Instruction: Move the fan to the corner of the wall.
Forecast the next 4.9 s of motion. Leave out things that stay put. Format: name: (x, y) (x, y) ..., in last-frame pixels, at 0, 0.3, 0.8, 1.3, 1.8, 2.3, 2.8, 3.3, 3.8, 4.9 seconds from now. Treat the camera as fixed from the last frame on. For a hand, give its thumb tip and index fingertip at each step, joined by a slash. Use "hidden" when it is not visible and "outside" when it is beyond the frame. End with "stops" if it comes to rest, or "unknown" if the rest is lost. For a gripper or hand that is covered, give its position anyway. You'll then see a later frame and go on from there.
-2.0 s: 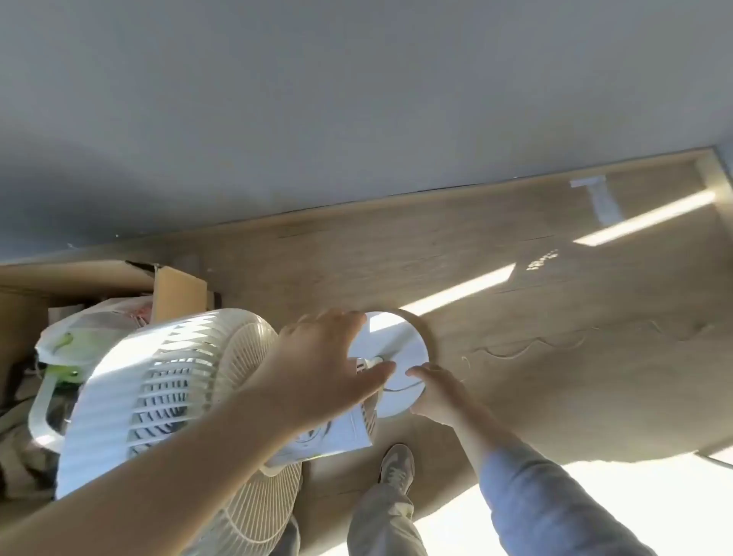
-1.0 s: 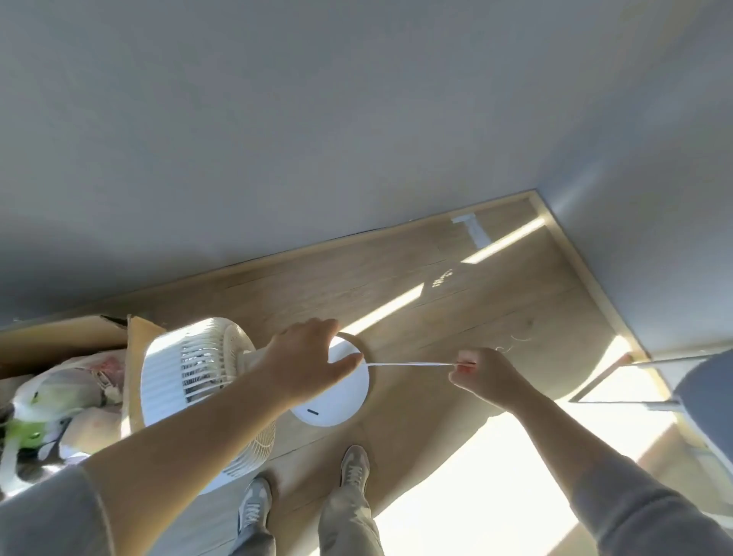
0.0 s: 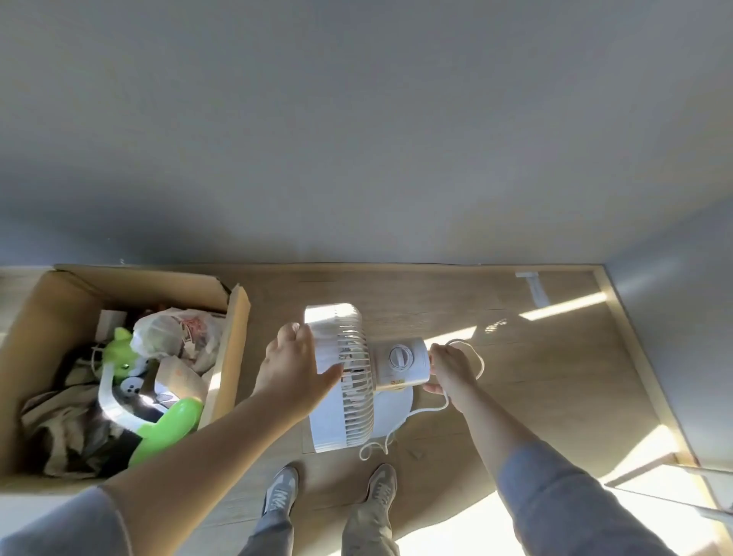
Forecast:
white pedestal fan: (369, 378) (363, 373) (369, 367) (390, 381) (390, 381) (390, 381) (390, 381) (385, 366) (382, 367) outside
white fan power cord: (460, 373) (452, 370) (453, 376) (520, 336) (521, 354) (467, 336) (465, 330) (457, 351) (449, 352) outside
left hand: (343, 358)/(310, 328) (347, 367)/(307, 339) (378, 356)/(350, 308) (483, 388)/(465, 345) (451, 350)/(437, 363) (446, 278)/(454, 283) (415, 265)/(424, 272) (359, 357)/(345, 327) (367, 360)/(326, 334) (730, 272)/(676, 243)
right hand: (429, 347)/(424, 355) (421, 344)/(415, 350) (454, 334)/(445, 335) (573, 282)/(578, 290) (614, 319)/(599, 327) (429, 379)/(435, 346) (462, 342)/(469, 369) (438, 347)/(434, 368) (432, 347)/(431, 362) outside

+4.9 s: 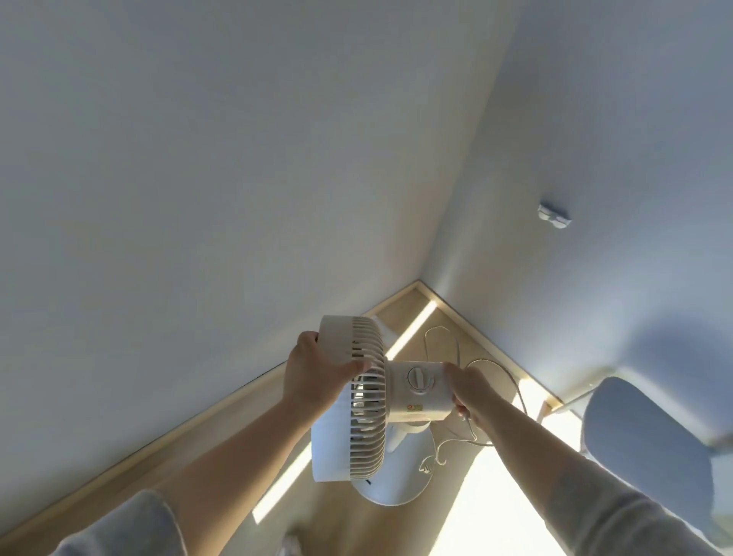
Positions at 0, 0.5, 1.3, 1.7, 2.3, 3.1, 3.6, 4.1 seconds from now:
white pedestal fan: (384, 401) (432, 300) (461, 248) (457, 238) (450, 237) (446, 244) (437, 241) (435, 242)
white fan power cord: (467, 373) (500, 287) (504, 227) (494, 211) (479, 204) (475, 208) (480, 214) (505, 209)
left hand: (372, 361)/(333, 346) (432, 256)/(407, 248) (464, 209)/(434, 206) (460, 202)/(427, 202) (456, 204)/(427, 204) (454, 208)/(426, 207) (447, 208)/(423, 209) (487, 214)/(479, 217)
right hand: (448, 368)/(450, 385) (481, 284)/(483, 299) (491, 227)/(494, 238) (484, 212)/(487, 220) (469, 208)/(477, 209) (465, 211)/(472, 212) (478, 212)/(476, 220) (509, 204)/(510, 215)

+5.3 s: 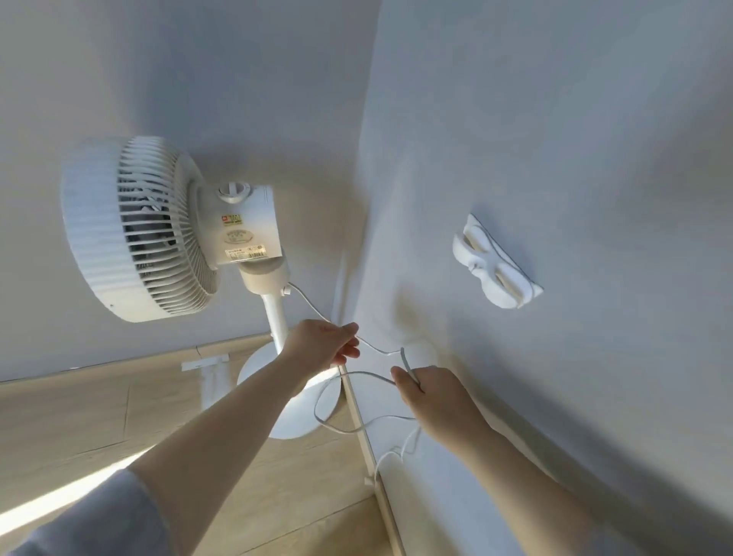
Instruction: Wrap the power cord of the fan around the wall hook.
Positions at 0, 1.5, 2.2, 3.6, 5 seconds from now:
white fan power cord: (372, 376) (441, 369) (436, 334) (456, 298) (447, 363)
left hand: (355, 324)/(357, 345) (424, 341)/(380, 353) (413, 329)/(410, 329) (444, 297)/(445, 300) (392, 341)/(389, 350)
right hand: (397, 366)/(427, 397) (582, 245)/(548, 287) (574, 257)/(553, 242) (565, 187)/(528, 195) (531, 372)/(527, 332)

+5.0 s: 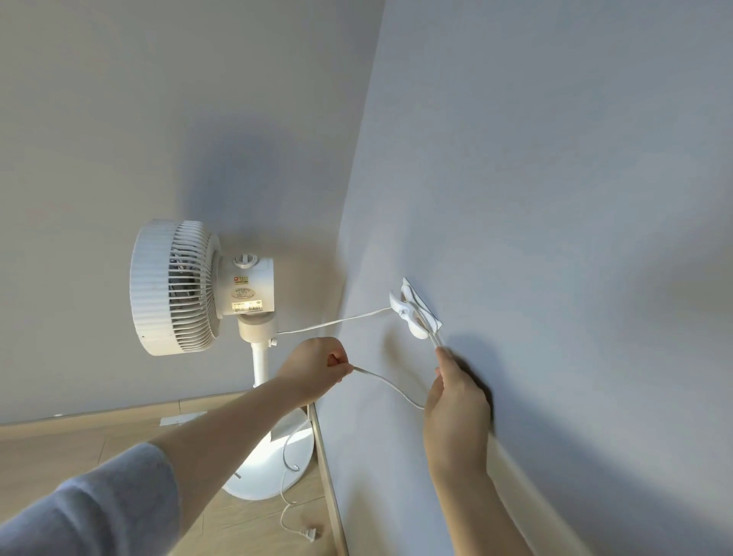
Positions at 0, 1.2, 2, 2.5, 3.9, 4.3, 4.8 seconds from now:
white fan power cord: (384, 379) (310, 334) (329, 290) (333, 283) (365, 359) (361, 364) (344, 358)
left hand: (347, 365)/(345, 371) (255, 332)/(251, 339) (290, 317)/(293, 321) (297, 316)/(301, 321) (311, 360)/(312, 368) (312, 370)/(312, 377) (298, 367)/(300, 375)
right hand: (439, 385)/(435, 357) (344, 343)/(350, 339) (381, 270)/(376, 272) (406, 250)/(400, 258) (451, 402)/(443, 369) (420, 390)/(422, 360) (384, 378)/(394, 331)

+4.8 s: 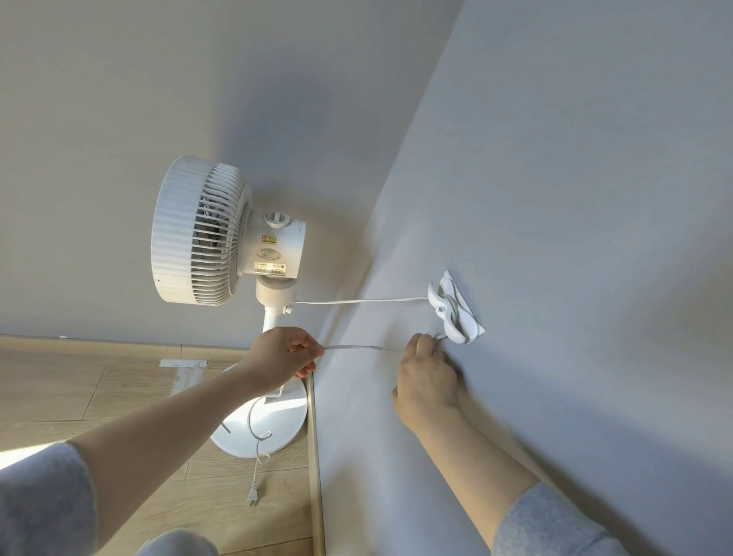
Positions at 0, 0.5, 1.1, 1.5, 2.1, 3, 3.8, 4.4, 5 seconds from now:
white fan power cord: (366, 346) (344, 328) (362, 298) (372, 276) (391, 266) (394, 295) (406, 368) (408, 385) (401, 375)
left hand: (317, 347)/(318, 356) (303, 325)/(304, 331) (322, 318)/(319, 329) (327, 302)/(330, 314) (348, 290)/(345, 298) (360, 305)/(354, 313) (366, 382)/(364, 395) (377, 405)/(367, 417) (373, 398)/(368, 411)
right hand: (405, 376)/(426, 328) (372, 327)/(369, 310) (396, 291)/(391, 292) (423, 253)/(413, 258) (456, 249)/(444, 253) (470, 278)/(463, 283) (496, 334)/(464, 320) (467, 433)/(462, 412) (450, 427)/(444, 382)

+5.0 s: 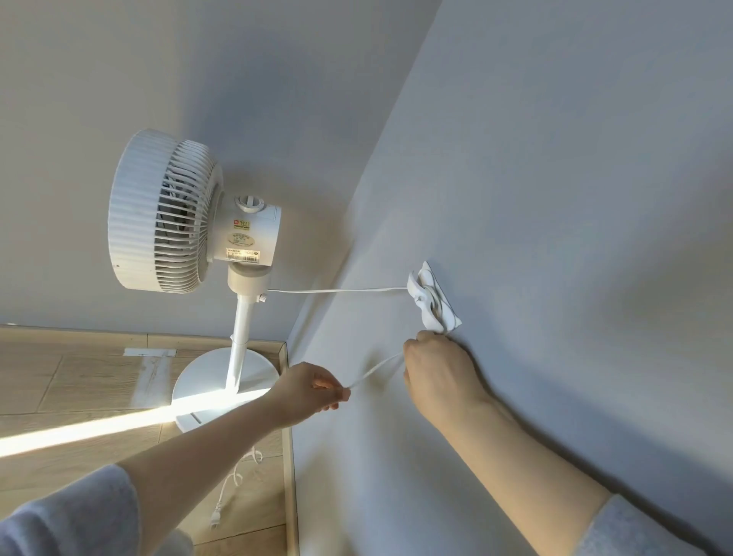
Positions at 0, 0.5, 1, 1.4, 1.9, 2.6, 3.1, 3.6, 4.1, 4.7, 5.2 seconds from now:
white fan power cord: (378, 367) (345, 328) (327, 312) (351, 275) (359, 257) (374, 298) (390, 369) (377, 368) (369, 367) (346, 322) (354, 282)
left hand: (349, 390)/(343, 404) (297, 357)/(298, 364) (286, 313)/(288, 321) (307, 285)/(302, 295) (318, 282)/(324, 293) (324, 306)/(331, 318) (350, 382)/(352, 392) (334, 382)/(333, 390) (338, 380)/(333, 391) (320, 344)/(324, 357) (321, 294)/(327, 305)
right hand: (425, 418)/(421, 375) (382, 317)/(393, 300) (355, 312)/(357, 304) (384, 274)/(383, 272) (416, 237)/(408, 240) (445, 286)/(438, 290) (458, 349)/(444, 334) (423, 375)/(415, 357) (418, 347)/(410, 357) (387, 293)/(375, 300) (396, 265)/(387, 269)

